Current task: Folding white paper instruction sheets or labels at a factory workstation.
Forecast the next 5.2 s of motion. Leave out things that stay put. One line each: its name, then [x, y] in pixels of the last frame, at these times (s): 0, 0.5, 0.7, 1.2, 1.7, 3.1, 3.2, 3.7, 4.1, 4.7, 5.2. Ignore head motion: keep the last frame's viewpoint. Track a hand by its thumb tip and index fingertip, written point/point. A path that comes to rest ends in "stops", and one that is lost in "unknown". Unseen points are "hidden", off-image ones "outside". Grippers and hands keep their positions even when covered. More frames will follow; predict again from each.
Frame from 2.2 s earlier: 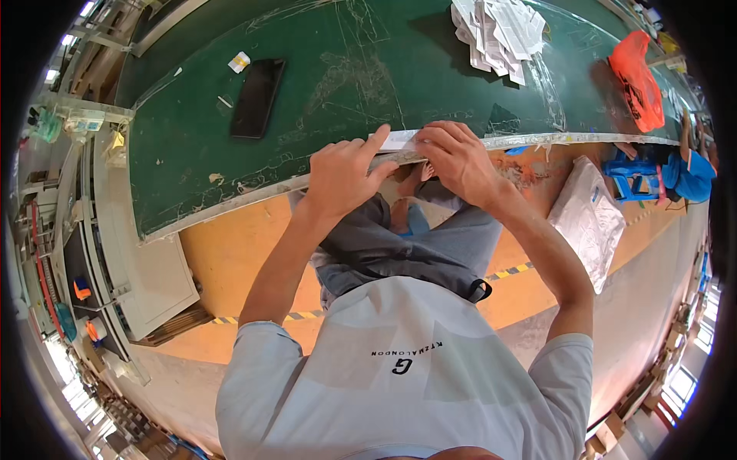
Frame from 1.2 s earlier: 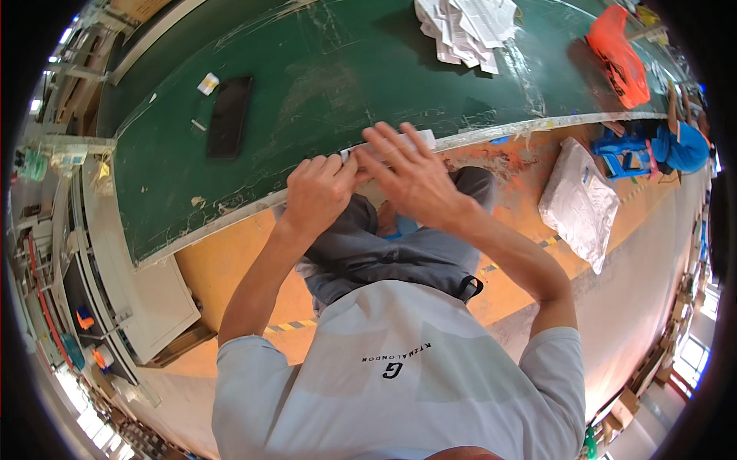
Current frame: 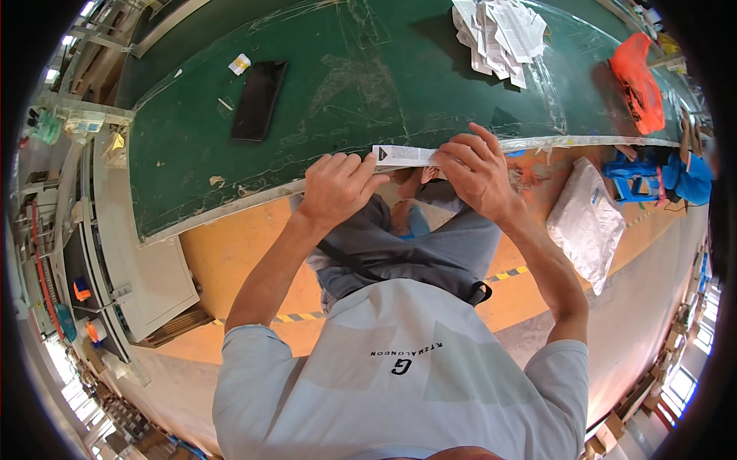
white paper instruction sheet: [415, 156] [417, 131] [418, 126] [426, 156] [413, 138] [446, 130] [462, 113] [427, 162] [426, 156] [427, 138] [426, 136]
bunch of small folded white papers: hidden [358, 181] [368, 177] [378, 206] [369, 190] hidden hidden hidden hidden hidden hidden
left hand: [381, 176]/[376, 157] [393, 177]/[387, 177] [402, 170]/[399, 175] [406, 201]/[402, 202] [401, 180]/[399, 185] [388, 168]/[399, 159] [393, 175]/[406, 164] [393, 173]/[416, 157] [397, 168]/[418, 157] stops
right hand: [450, 172]/[440, 157] [480, 129]/[479, 105] [419, 172]/[412, 161] [448, 113]/[441, 118] [453, 126]/[448, 112] [458, 130]/[453, 127] [469, 122]/[471, 114] [443, 180]/[441, 171] [443, 181]/[430, 165] [434, 152]/[445, 152] [431, 140]/[448, 145]

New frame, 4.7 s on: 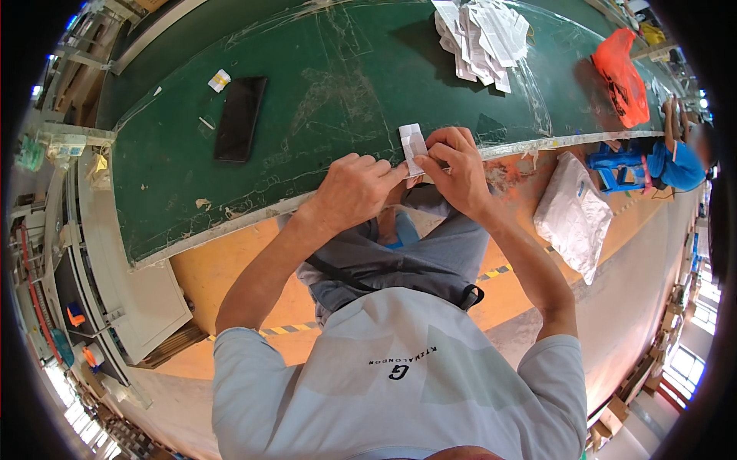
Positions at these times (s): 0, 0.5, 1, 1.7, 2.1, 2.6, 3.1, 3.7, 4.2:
left hand: [385, 183]/[408, 168] [387, 182]/[406, 167] [400, 184]/[405, 168] [381, 154]/[401, 135] [384, 156]/[400, 134] [381, 155]/[399, 136] [381, 153]/[399, 139] [399, 156]/[397, 145] [393, 156]/[397, 146]
right hand: [420, 162]/[431, 161] [417, 150]/[434, 154] [412, 144]/[429, 149] [415, 144]/[430, 149] [424, 159]/[429, 140] [425, 193]/[425, 163] [417, 181]/[411, 148] [420, 182]/[414, 166] [416, 162]/[426, 158]

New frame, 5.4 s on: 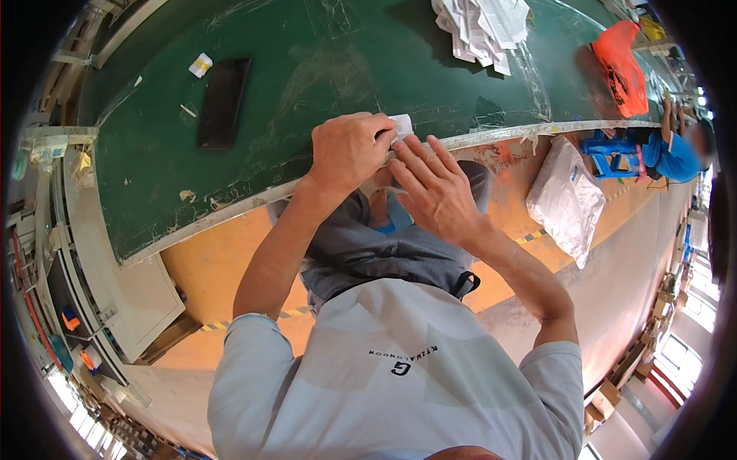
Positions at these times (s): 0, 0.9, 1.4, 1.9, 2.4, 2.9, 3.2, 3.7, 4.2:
white paper instruction sheet: [400, 128] [404, 122] [405, 131] [403, 127] [402, 130] [400, 126] [404, 126] [393, 91] [381, 81]
left hand: [391, 132]/[389, 126] [399, 129]/[395, 119] [400, 136]/[396, 128] [396, 136]/[391, 123] [394, 131]/[389, 124] [396, 137]/[392, 124] [397, 133]/[387, 132] [384, 96]/[378, 95] [370, 82]/[370, 83]
right hand: [409, 193]/[399, 162] [415, 153]/[407, 129] [422, 154]/[412, 142] [422, 152]/[414, 139] [415, 131]/[412, 126] [409, 123]/[415, 118] [413, 125]/[413, 120] [398, 91]/[392, 89] [395, 77]/[385, 78]

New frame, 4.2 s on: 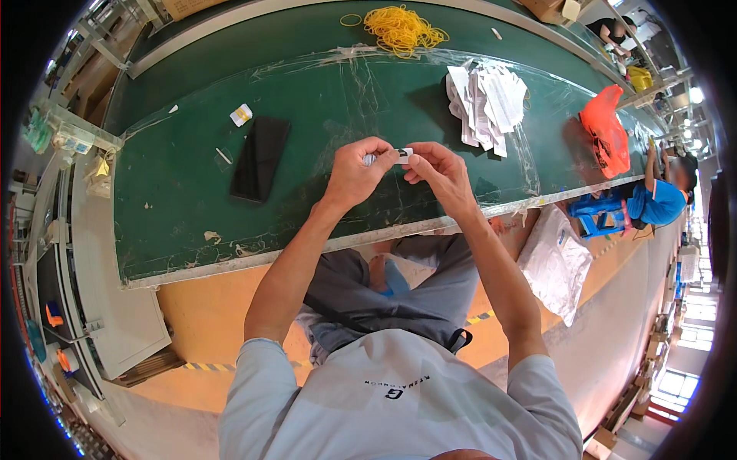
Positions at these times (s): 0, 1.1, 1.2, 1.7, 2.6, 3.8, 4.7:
white paper instruction sheet: [403, 155] [401, 153] [395, 149] [384, 133] [348, 157] hidden hidden
bunch of small folded white papers: [370, 159] [364, 156] [359, 157] [354, 139] [339, 158] [350, 149] [356, 145]
left hand: [395, 155]/[393, 155] [353, 118]/[386, 130] [365, 126]/[381, 124] [374, 131]/[378, 117] [351, 126]/[351, 118] [378, 134]/[383, 138] [391, 136]/[382, 139]
right hand: [416, 153]/[406, 152] [407, 156]/[402, 155] [402, 151]/[397, 150] [389, 140]/[392, 139] [358, 167]/[358, 158] [495, 103]/[498, 105] [439, 145]/[440, 140]

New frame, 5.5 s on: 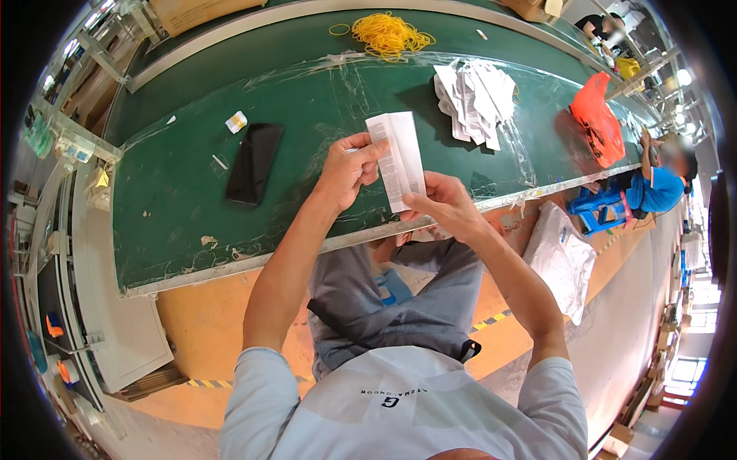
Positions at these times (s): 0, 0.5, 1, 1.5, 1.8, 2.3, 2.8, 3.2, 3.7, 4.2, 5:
bunch of small folded white papers: [361, 172] [368, 189] [335, 183] [345, 199] [351, 208] [360, 222] [357, 227] [360, 221] hidden hidden hidden
white paper instruction sheet: [397, 161] [392, 209] [418, 208] [411, 216] [411, 213] [409, 211] stops
left hand: [386, 141]/[383, 143] [404, 174]/[403, 182] [379, 180]/[372, 162] [383, 238]/[386, 222] [379, 229]/[379, 219] [380, 214]/[366, 214] [380, 215]/[369, 213] [376, 207]/[369, 205] [373, 206]/[365, 209] [375, 205]/[361, 209] [402, 220]/[398, 208]
right hand: [411, 193]/[406, 183] [430, 210]/[422, 192] [435, 226]/[436, 218] [441, 231]/[439, 220] [447, 224]/[446, 214] [443, 206]/[450, 206] [444, 204]/[452, 206] [442, 204]/[450, 203] [442, 202]/[450, 202] [429, 218]/[431, 193] [451, 239]/[437, 212]

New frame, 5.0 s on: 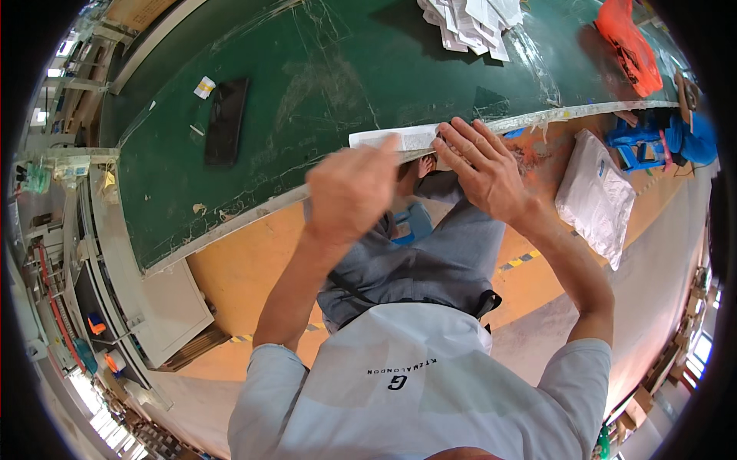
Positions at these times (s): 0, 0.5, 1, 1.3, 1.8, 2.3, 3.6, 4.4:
white paper instruction sheet: [398, 138] [400, 142] [400, 142] [404, 141] [404, 137] [396, 118] [405, 130] [399, 127]
left hand: [391, 153]/[385, 140] [364, 193]/[375, 154] [374, 174]/[363, 139] [382, 172]/[373, 148] [380, 159]/[372, 144] [398, 158]/[403, 176] [391, 170]/[406, 155] [396, 169]/[402, 155]
right hand: [463, 170]/[439, 140] [466, 167]/[440, 141] [447, 160]/[442, 137] [450, 155]/[450, 121] [458, 137]/[456, 128] [421, 163]/[400, 138] [416, 137]/[431, 137] [406, 124]/[424, 130]

